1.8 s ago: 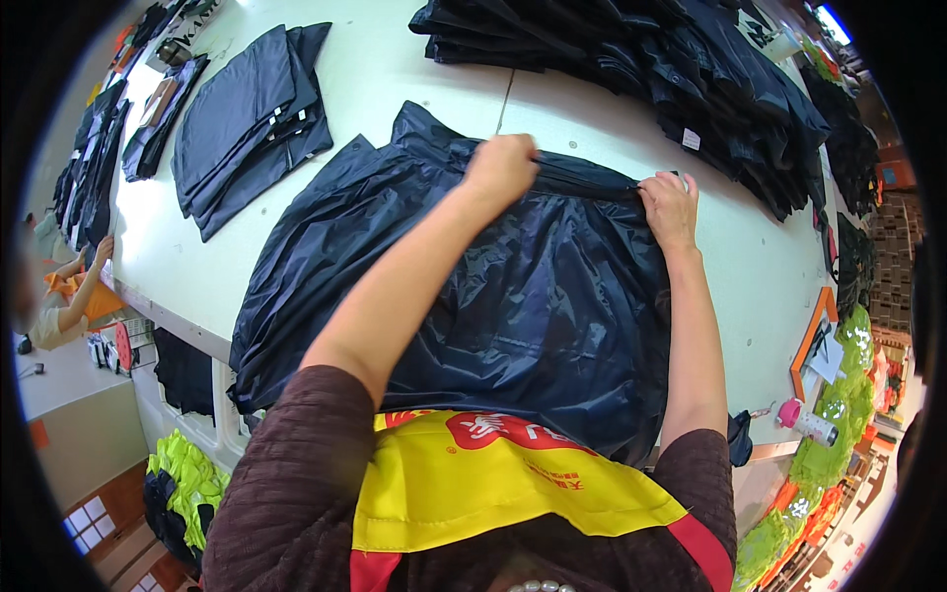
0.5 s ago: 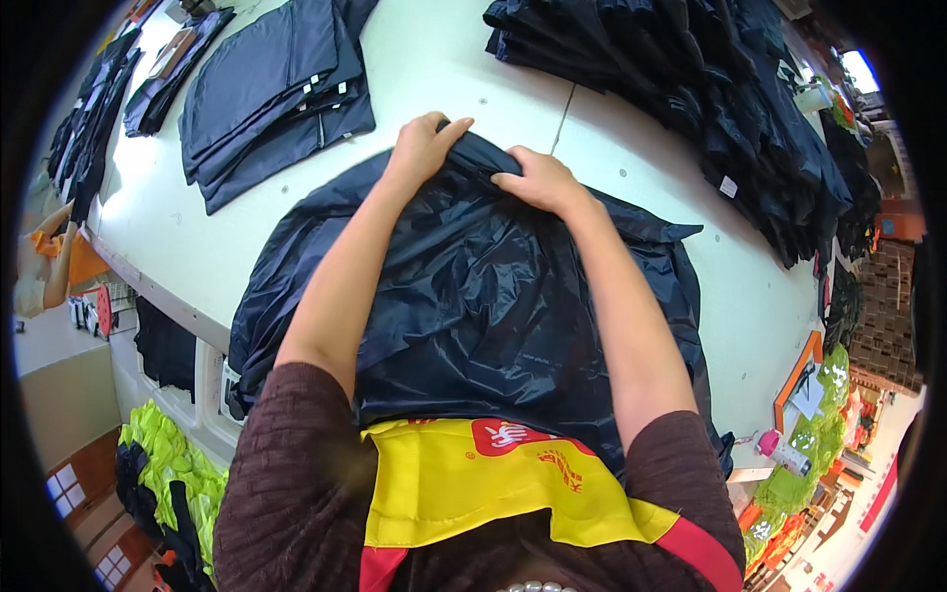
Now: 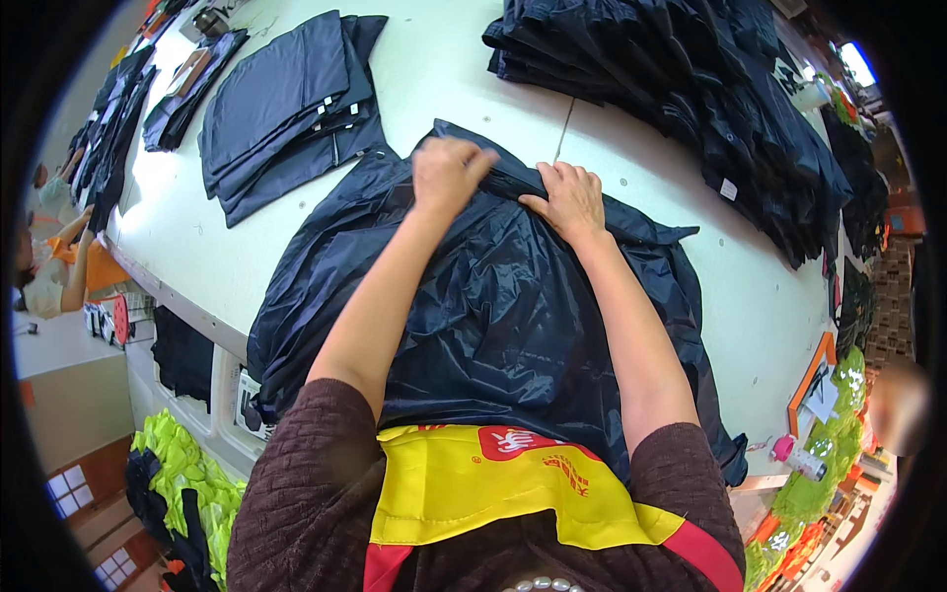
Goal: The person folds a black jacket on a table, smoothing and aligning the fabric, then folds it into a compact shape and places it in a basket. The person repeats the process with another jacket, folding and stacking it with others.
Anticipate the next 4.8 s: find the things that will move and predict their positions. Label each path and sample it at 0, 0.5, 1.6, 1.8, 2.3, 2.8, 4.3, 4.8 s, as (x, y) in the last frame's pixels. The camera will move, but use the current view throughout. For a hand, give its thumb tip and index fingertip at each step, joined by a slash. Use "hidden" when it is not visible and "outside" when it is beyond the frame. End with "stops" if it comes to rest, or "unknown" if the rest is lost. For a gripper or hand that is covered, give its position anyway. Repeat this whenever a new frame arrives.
dark navy jacket: (496, 303) (547, 327) (509, 305) (498, 307) (481, 324) (522, 334) (501, 359) (498, 347)
small thread snips: (758, 445) (758, 445) (769, 425) (778, 367) (572, 203) (678, 365) (524, 466) (401, 362)
left hand: (485, 159)/(470, 149) (488, 164)/(478, 164) (366, 191)/(354, 187) (372, 205)/(368, 200) (408, 256)/(406, 247) (394, 295)/(371, 273) (332, 358)/(317, 340) (328, 356)/(351, 353)
right hand: (524, 198)/(542, 171) (579, 231)/(593, 213) (759, 429)/(762, 426) (767, 374)/(771, 365) (583, 206)/(596, 207) (662, 361)/(681, 362) (535, 418)/(524, 418) (395, 357)/(396, 337)

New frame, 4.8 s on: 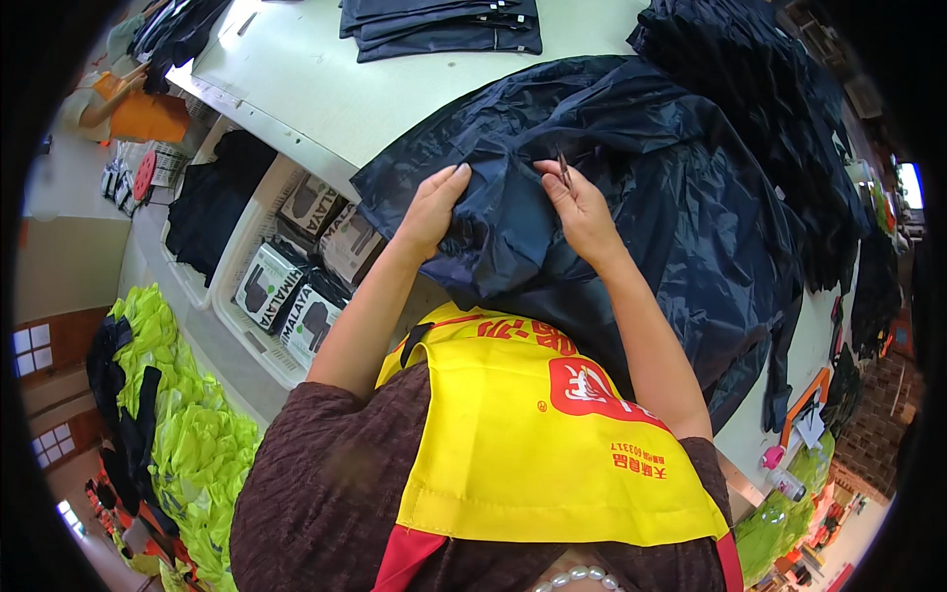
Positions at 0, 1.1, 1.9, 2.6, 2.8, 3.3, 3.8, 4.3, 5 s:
dark navy jacket: (636, 200) (628, 197) (616, 195) (621, 199) (621, 197) (621, 187) (616, 195) (616, 203) (614, 187)
small thread snips: (565, 173) (601, 251) (672, 256) (607, 265) (610, 271) (620, 250) (685, 222) (620, 270) hidden
left hand: (464, 167)/(483, 176) (565, 234)/(567, 245) (562, 233)/(573, 245) (571, 234)/(583, 250) (569, 240)/(581, 252) (583, 266)/(582, 253) (579, 265)/(578, 249) (583, 268)/(581, 252) (560, 307)/(566, 261)
right hand: (546, 178)/(540, 172) (593, 253)/(597, 251) (669, 256)/(642, 258) (601, 281)/(618, 266) (605, 287)/(618, 270) (596, 255)/(595, 255) (652, 230)/(642, 242) (632, 280)/(632, 296) (579, 309)/(603, 283)

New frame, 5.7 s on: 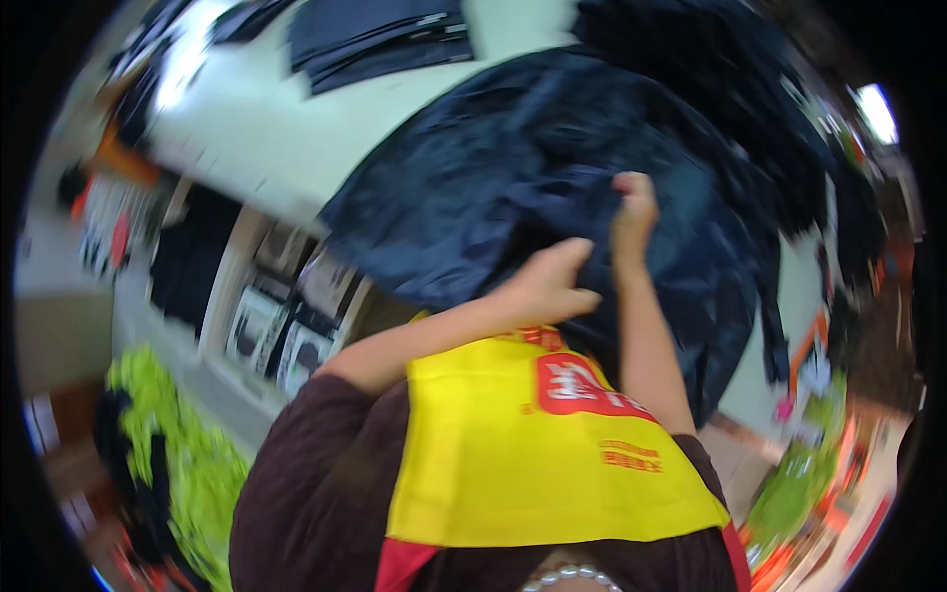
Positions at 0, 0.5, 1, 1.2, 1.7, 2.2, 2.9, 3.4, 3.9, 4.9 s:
dark navy jacket: (570, 185) (627, 234) (633, 248) (617, 228) (632, 223) (598, 200) (590, 198) (582, 198) stops
small thread snips: hidden (625, 231) (699, 287) (723, 309) (770, 355) (710, 315) (704, 340) (698, 365) (659, 303) (651, 323)
left hand: (595, 289)/(582, 271) (510, 270)/(520, 266) (210, 124)/(205, 122) (303, 165)/(295, 157) (666, 248)/(658, 227) (640, 277)/(640, 273) (625, 266)/(624, 276) (624, 263)/(626, 278) (630, 262)/(632, 278) (646, 291)/(639, 305)
right hand: (631, 184)/(616, 181) (629, 245)/(633, 247) (771, 366)/(766, 365) (770, 370)/(772, 373) (761, 341)/(765, 341) (688, 318)/(695, 295) (648, 277)/(653, 263) (674, 374)/(672, 351) (654, 319)/(664, 299) (657, 315)/(666, 309)

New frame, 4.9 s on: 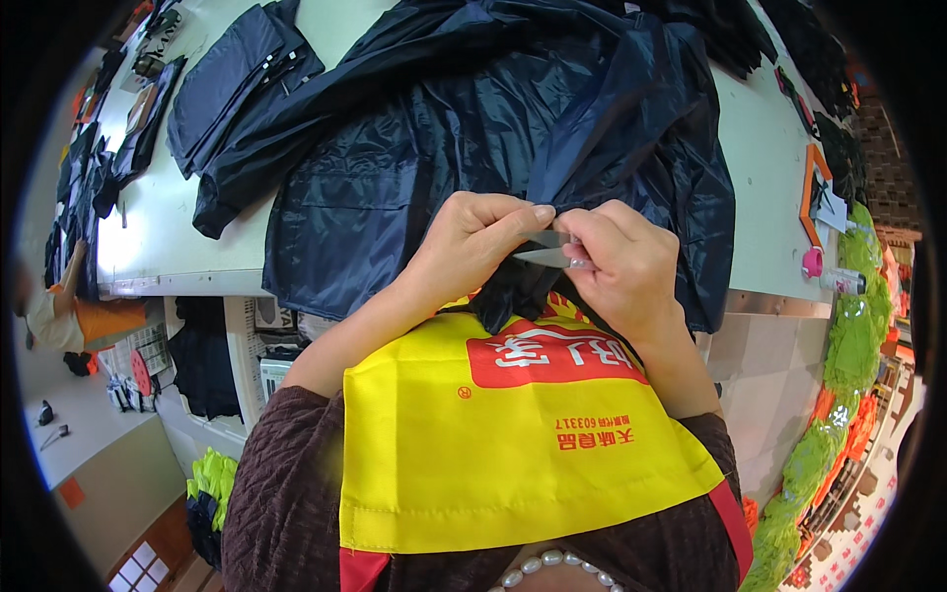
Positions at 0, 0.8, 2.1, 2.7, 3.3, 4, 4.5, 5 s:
dark navy jacket: (496, 141) (505, 143) (557, 152) (548, 120) (545, 137) (526, 140) (530, 140) (522, 143)
small thread snips: (559, 252) (581, 229) (643, 221) (627, 179) (668, 201) (720, 234) (727, 232) (672, 251)
left hand: (538, 217)/(546, 233) (528, 200)/(542, 223) (449, 133)/(467, 124) (586, 279)/(580, 262) (490, 215)/(496, 213) (631, 242)/(622, 236) (607, 213)/(611, 212) (568, 211)/(574, 200)
right hand: (567, 237)/(568, 229) (573, 250)/(589, 226) (569, 202)/(571, 189) (584, 182)/(600, 175) (614, 264)/(628, 257) (663, 239)/(660, 229) (685, 228)/(675, 230) (647, 248)/(660, 247)

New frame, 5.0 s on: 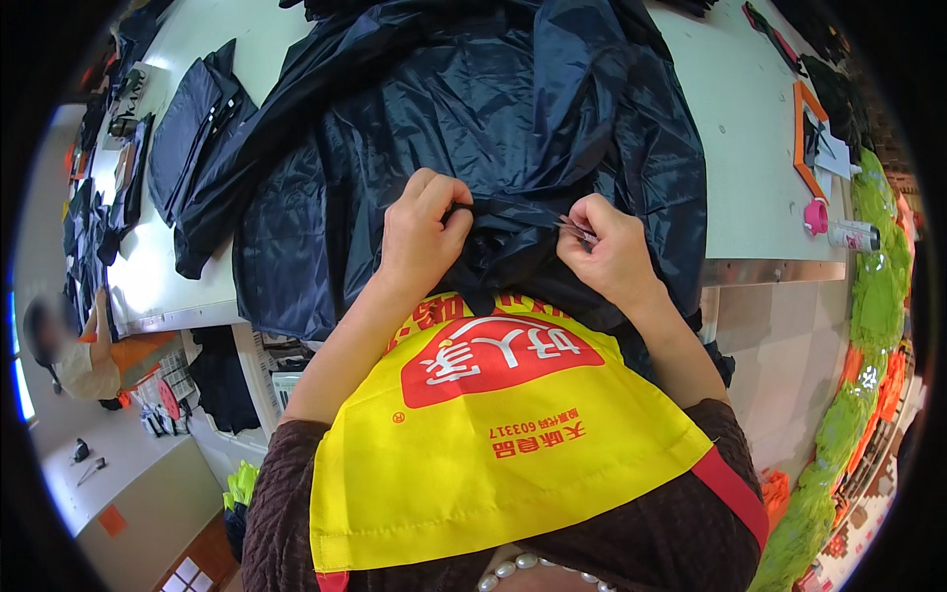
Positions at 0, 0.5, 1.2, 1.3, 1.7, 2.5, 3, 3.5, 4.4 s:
dark navy jacket: (466, 133) (456, 143) (374, 176) (362, 202) (325, 284) (273, 221) (436, 99) (411, 129) (346, 141)
small thread snips: (579, 232) (741, 176) (753, 190) stops
left hand: (457, 208)/(458, 196) (363, 205)/(358, 198) (440, 180)/(425, 123) (436, 252)/(441, 219) (348, 434)/(353, 400) unknown
right hand: (563, 231)/(578, 227) (732, 176)/(749, 172) (411, 388)/(378, 353) (417, 403)/(389, 383) (301, 261)/(316, 237) unknown

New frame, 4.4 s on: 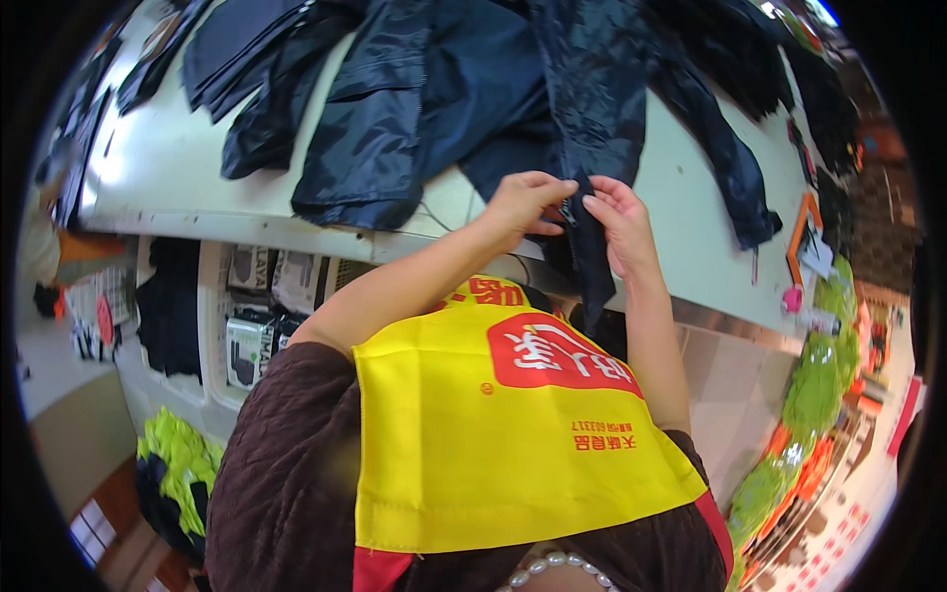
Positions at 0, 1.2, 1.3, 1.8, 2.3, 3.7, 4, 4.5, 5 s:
dark navy jacket: (496, 96) (498, 75) (496, 72) (488, 76) (482, 74) (478, 75) (498, 89) (510, 97) (510, 96)
left hand: (574, 183)/(566, 195) (555, 240)/(549, 241) (559, 246)/(556, 248) (599, 223)/(593, 226) (552, 226)/(547, 230) (415, 157)/(431, 160) (473, 176)/(480, 178) (498, 186)/(505, 190) (504, 199)/(508, 207)
right hand: (587, 199)/(587, 178) (564, 262)/(569, 266) (567, 267)/(573, 270) (545, 274)/(531, 275) (552, 240)/(550, 244) (476, 162)/(486, 147) (517, 180)/(509, 179) (522, 204)/(529, 202) (523, 200)/(533, 198)

